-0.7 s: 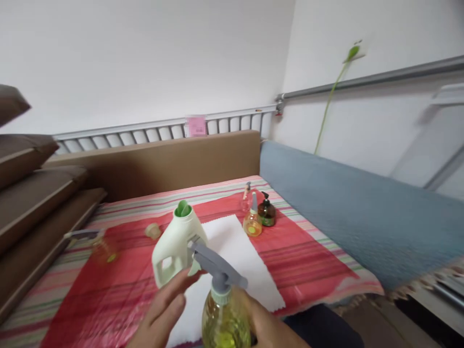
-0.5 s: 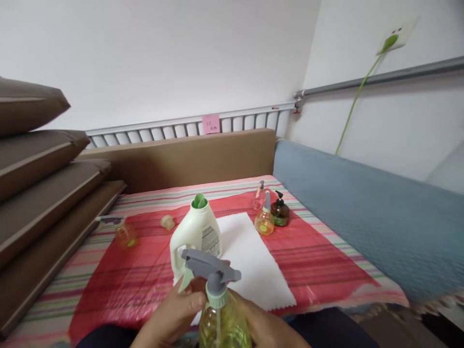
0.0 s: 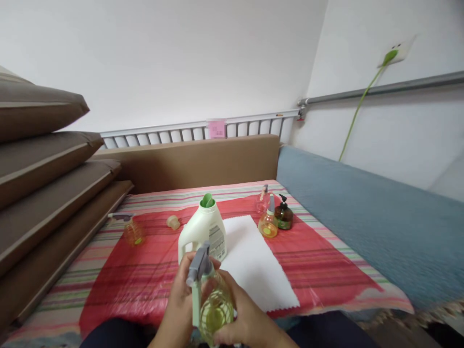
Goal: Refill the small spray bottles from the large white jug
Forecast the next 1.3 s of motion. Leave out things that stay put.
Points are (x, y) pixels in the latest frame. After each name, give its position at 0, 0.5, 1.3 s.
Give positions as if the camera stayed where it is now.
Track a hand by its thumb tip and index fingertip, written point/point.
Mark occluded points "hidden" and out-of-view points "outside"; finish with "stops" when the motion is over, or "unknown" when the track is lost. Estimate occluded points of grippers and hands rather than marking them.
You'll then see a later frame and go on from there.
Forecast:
left hand: (217, 286)/(211, 262) (210, 276)/(199, 255) (209, 280)/(206, 256)
right hand: outside/(207, 268) (211, 330)/(206, 269) (215, 331)/(212, 272)

